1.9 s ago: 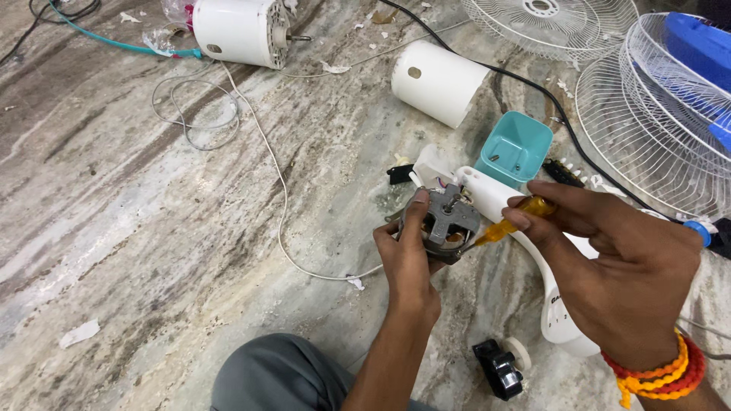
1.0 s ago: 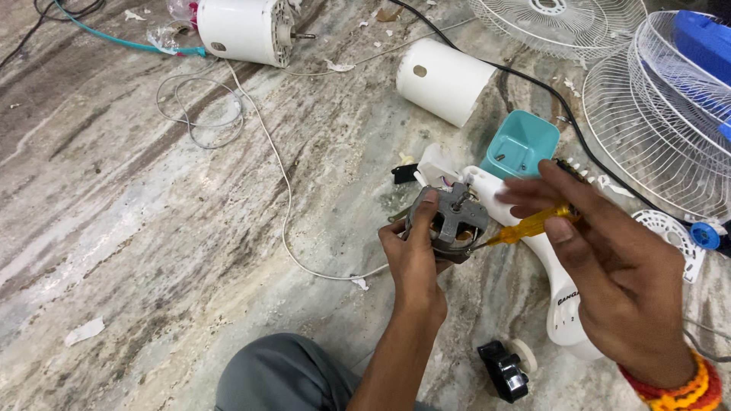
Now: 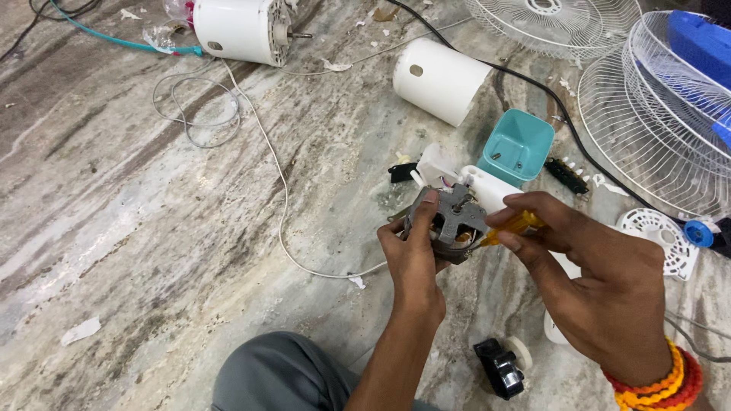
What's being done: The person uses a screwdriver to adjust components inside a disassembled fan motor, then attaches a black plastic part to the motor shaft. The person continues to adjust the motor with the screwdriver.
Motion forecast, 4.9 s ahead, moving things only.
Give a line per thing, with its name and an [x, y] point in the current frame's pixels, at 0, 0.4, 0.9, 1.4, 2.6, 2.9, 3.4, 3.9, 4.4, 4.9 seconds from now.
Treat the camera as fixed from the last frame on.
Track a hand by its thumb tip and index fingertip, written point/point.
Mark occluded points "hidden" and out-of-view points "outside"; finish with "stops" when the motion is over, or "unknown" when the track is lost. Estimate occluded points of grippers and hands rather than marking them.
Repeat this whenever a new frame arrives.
yellow-handled screwdriver: [509, 228] [518, 230] [519, 226] [514, 229] hidden hidden [569, 240] [527, 226] [519, 224] [517, 221]
right hand: [517, 240]/[518, 191] [507, 225]/[531, 195] [532, 231]/[539, 183] [506, 228]/[541, 202] [475, 264]/[480, 249] [471, 266]/[484, 248] [554, 229]/[568, 212] [528, 211]/[545, 203] [515, 213]/[529, 199] [520, 206]/[524, 176]

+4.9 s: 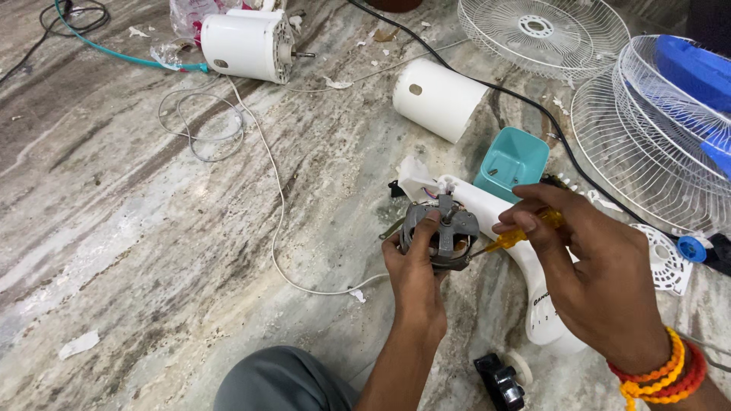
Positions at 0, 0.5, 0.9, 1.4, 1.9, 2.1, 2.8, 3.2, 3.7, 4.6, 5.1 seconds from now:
yellow-handled screwdriver: [517, 234] [526, 232] [533, 228] [524, 229] [514, 240] [514, 238] [520, 242] [523, 231] [518, 232] [522, 239] [524, 231]
right hand: [520, 219]/[523, 190] [536, 216]/[536, 191] [553, 203]/[547, 188] [533, 209]/[534, 183] [518, 234]/[528, 206] [515, 230]/[525, 198] [529, 220]/[534, 201] [533, 235]/[529, 182] [528, 238]/[513, 192] [520, 238]/[539, 203] [522, 223]/[547, 181]

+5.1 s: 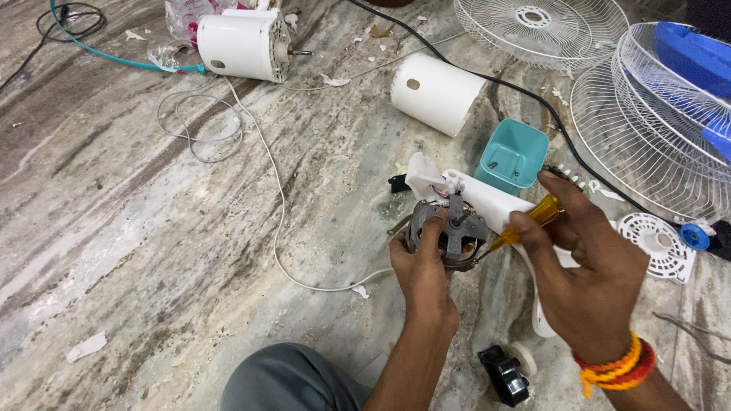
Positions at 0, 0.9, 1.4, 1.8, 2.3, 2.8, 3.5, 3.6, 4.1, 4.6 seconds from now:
yellow-handled screwdriver: [523, 225] [524, 235] [520, 237] [524, 235] [523, 241] [518, 228] [520, 233] [517, 228] [519, 235] [528, 238]
right hand: [521, 217]/[544, 174] [522, 222]/[563, 212] [526, 233]/[541, 190] [525, 226]/[553, 194] [516, 224]/[563, 211] [524, 231]/[535, 180] [536, 236]/[543, 183] [533, 235]/[541, 181] [519, 237]/[541, 202] [522, 218]/[566, 216]

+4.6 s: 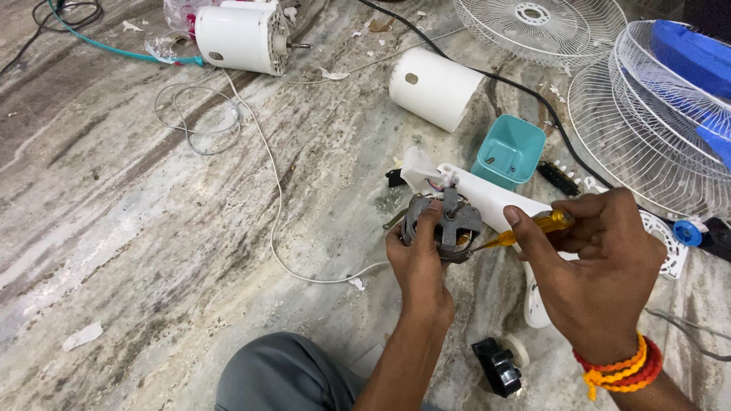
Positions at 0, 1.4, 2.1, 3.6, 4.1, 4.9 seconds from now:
right hand: [517, 212]/[560, 210] [507, 213]/[545, 204] [516, 227]/[528, 187] [524, 235]/[559, 192] [518, 222]/[554, 192] [526, 227]/[526, 178]

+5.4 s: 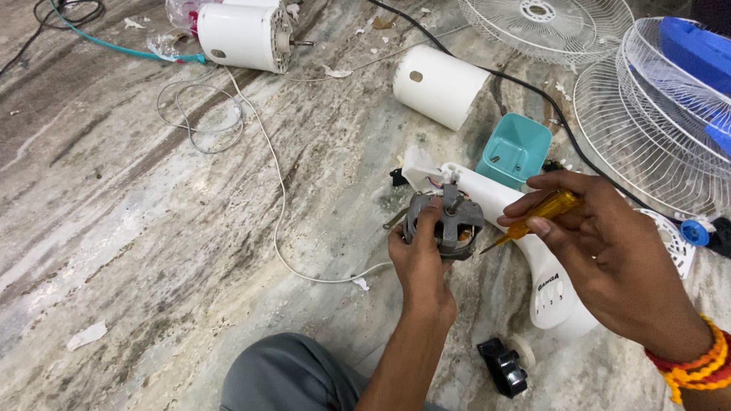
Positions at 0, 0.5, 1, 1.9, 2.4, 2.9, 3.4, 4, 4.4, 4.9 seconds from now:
right hand: [539, 227]/[537, 184] [541, 224]/[545, 180] [520, 229]/[525, 180] [521, 235]/[517, 190] [514, 220]/[538, 190] [527, 223]/[538, 171] [528, 220]/[552, 190] [526, 209]/[573, 207] [525, 224]/[541, 175] [536, 233]/[547, 186]

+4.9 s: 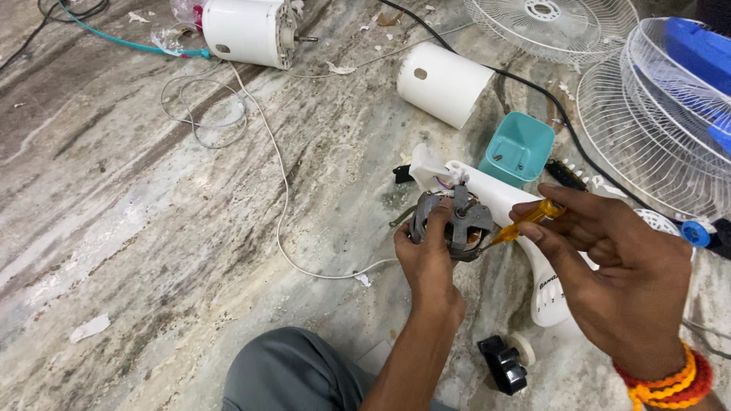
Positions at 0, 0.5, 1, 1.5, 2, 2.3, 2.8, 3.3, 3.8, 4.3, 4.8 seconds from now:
yellow-handled screwdriver: [524, 225] [531, 230] [531, 236] [528, 228] [539, 231] [539, 229] [529, 231] [521, 233] [548, 237] [534, 221] [531, 221]
right hand: [540, 233]/[552, 187] [535, 223]/[572, 208] [528, 231]/[551, 185] [527, 228]/[542, 191] [532, 222]/[583, 212] [538, 221]/[557, 183] [531, 229]/[536, 197] [513, 228]/[531, 207] [543, 219]/[572, 208] [543, 224]/[550, 166] [532, 218]/[550, 189]

